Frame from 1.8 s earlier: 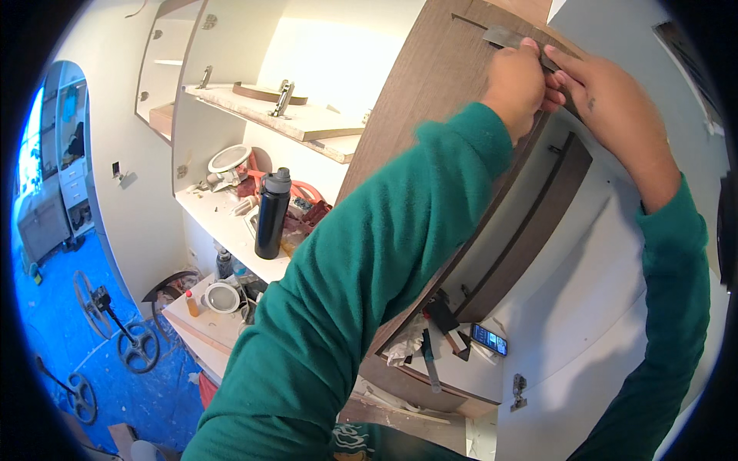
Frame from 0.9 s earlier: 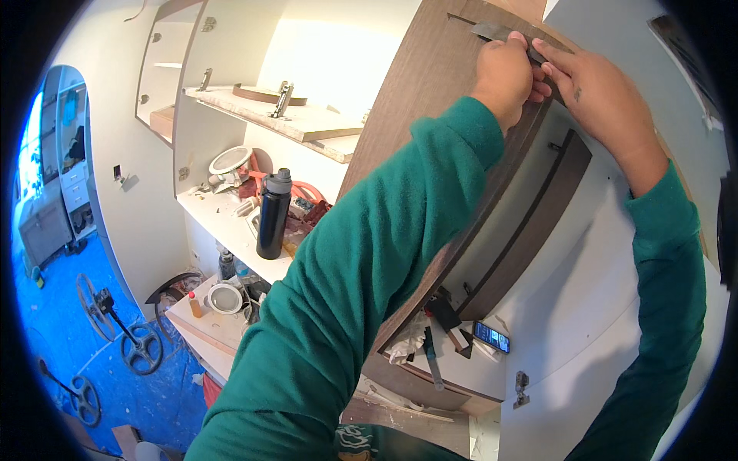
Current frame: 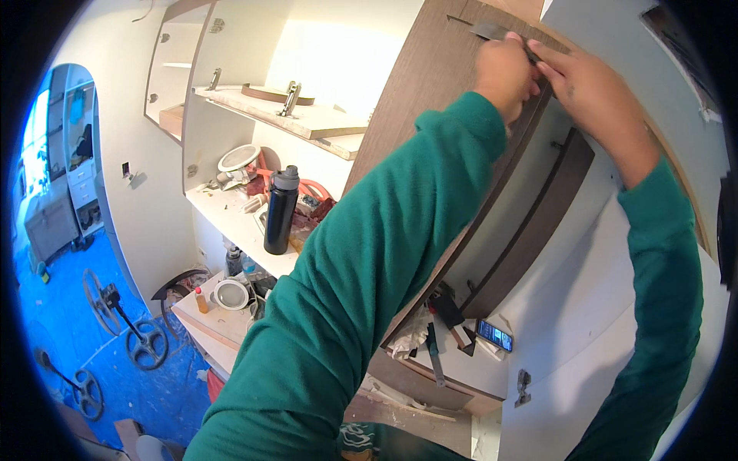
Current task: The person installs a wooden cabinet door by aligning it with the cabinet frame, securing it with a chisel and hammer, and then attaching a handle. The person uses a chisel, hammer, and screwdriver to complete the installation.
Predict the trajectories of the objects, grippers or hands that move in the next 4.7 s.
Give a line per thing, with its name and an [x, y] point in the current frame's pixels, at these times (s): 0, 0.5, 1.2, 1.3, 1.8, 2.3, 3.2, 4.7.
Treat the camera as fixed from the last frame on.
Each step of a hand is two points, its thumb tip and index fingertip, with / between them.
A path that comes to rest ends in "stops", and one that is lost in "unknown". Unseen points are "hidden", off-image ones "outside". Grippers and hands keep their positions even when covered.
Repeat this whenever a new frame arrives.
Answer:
wooden-handled chisel: [522, 46] [524, 46] [514, 39] [516, 41] [514, 41] [523, 46] [517, 39] [439, 391]
left hand: [509, 34]/[528, 56] [512, 34]/[530, 60] [502, 27]/[518, 48] [508, 29]/[524, 52] [502, 27]/[518, 50] [510, 33]/[525, 54] [502, 27]/[518, 46] [488, 66]/[486, 24]
right hand: [550, 65]/[537, 49] [551, 62]/[540, 47] [542, 56]/[530, 39] [542, 53]/[531, 37] [539, 56]/[528, 40] [543, 55]/[534, 42] [539, 46]/[536, 46] [440, 393]/[426, 396]

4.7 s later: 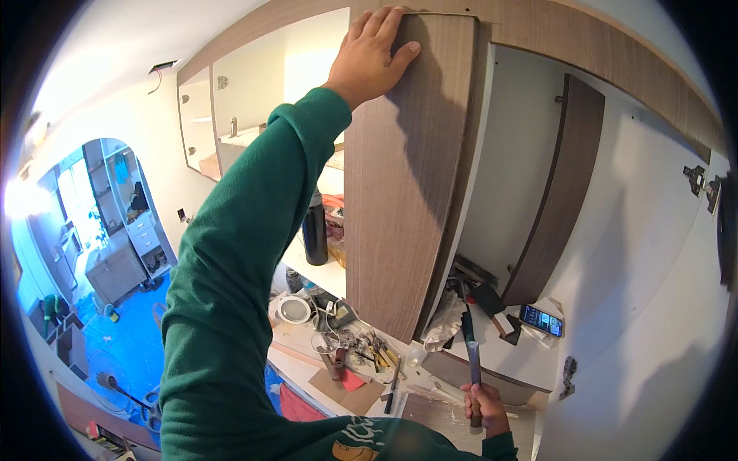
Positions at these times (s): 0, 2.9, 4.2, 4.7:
wooden-handled chisel: [475, 383] [481, 325] [489, 330] [494, 328]
left hand: [417, 45]/[402, 7] [468, 31]/[425, 2] [462, 31]/[447, 4] [465, 39]/[461, 3]
right hand: [475, 385]/[464, 389] [491, 347]/[496, 330] [495, 352]/[502, 338] [499, 344]/[511, 333]

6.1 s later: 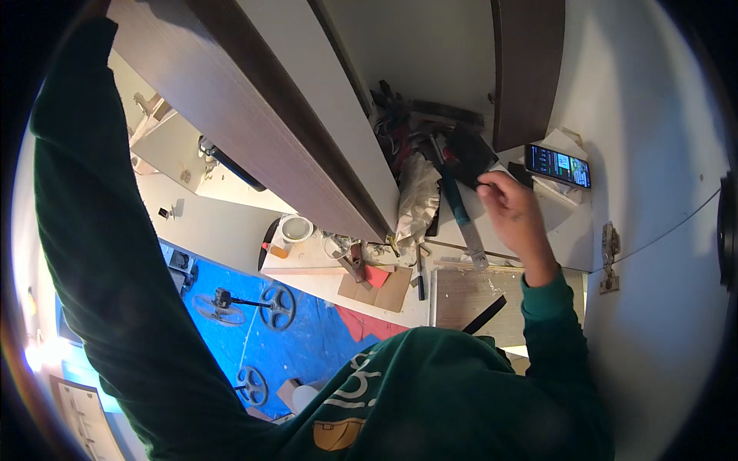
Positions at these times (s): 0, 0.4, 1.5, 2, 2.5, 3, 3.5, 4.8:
claw hammer with teal grip: [449, 184] [438, 183] [509, 93] hidden hidden hidden hidden hidden
right hand: [491, 186]/[491, 181] [437, 164]/[436, 151] [510, 86]/[507, 45] unknown

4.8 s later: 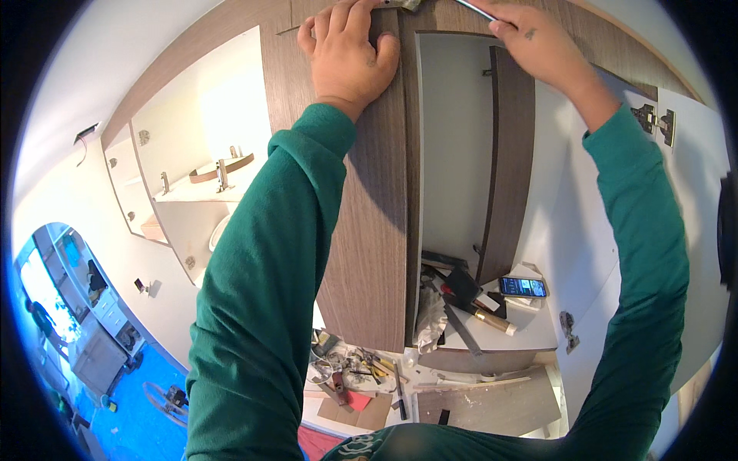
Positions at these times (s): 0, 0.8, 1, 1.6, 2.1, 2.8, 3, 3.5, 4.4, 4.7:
claw hammer with teal grip: [507, 25] [620, 177] [580, 268] [563, 301] [519, 318] [454, 304] [449, 303] [460, 291] [464, 329] [464, 329]
left hand: [393, 35]/outside [404, 37]/[397, 4] [338, 23]/[332, 13] [283, 35]/[294, 29] [260, 213]/[254, 201] outside outside outside [354, 456]/[353, 458] outside
right hand: [495, 22]/outside [605, 165]/[604, 123] [586, 262]/[590, 221] [565, 302]/[569, 267] [513, 315]/[512, 305] [451, 294]/[450, 290] [448, 293]/[448, 288] [458, 287]/[458, 277] [395, 244]/[415, 212] unknown

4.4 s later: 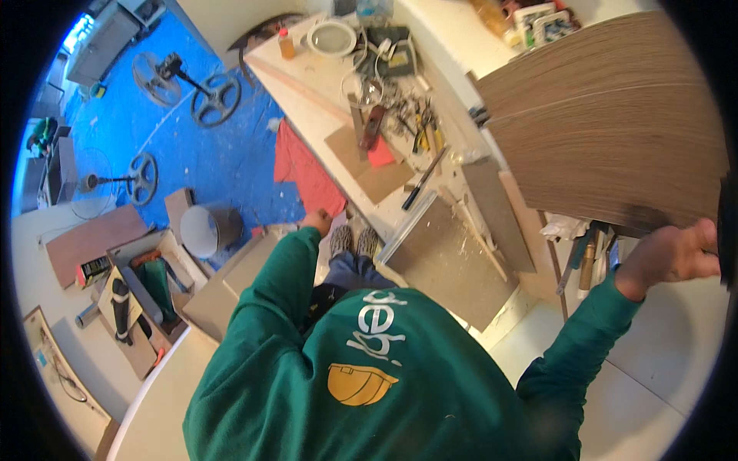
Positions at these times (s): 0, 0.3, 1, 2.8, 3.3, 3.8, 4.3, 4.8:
reddish wooden hand plane: [372, 127] [372, 127] [371, 126] [381, 182] [408, 236] [497, 316] [510, 322] [495, 324]
left hand: [329, 216]/[325, 216] [314, 227]/[308, 228] [373, 158]/[354, 148] [339, 199]/[366, 210] [336, 247]/[380, 260] [397, 310]/[439, 308] [444, 327]/[468, 320] [436, 334]/[460, 322]

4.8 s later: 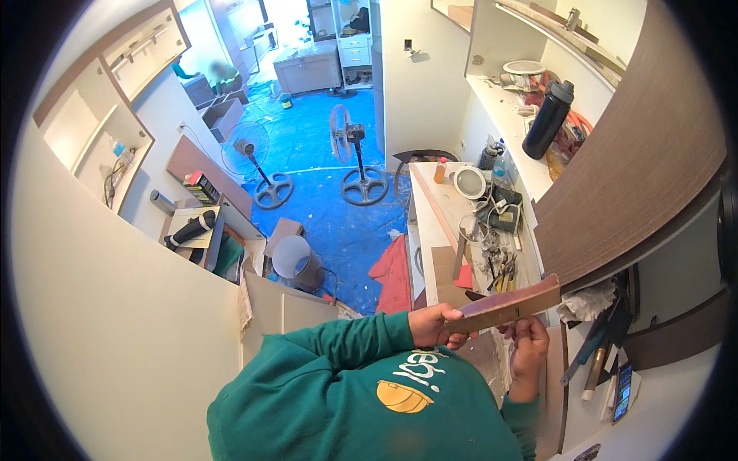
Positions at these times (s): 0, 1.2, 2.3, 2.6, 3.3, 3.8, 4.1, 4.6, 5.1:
left hand: [458, 313]/[474, 337] [472, 316]/[489, 301] [612, 37]/[610, 35] [622, 45]/[612, 53] [620, 48]/[607, 57] stops
right hand: [522, 319]/[512, 322] [505, 348]/[527, 306] unknown

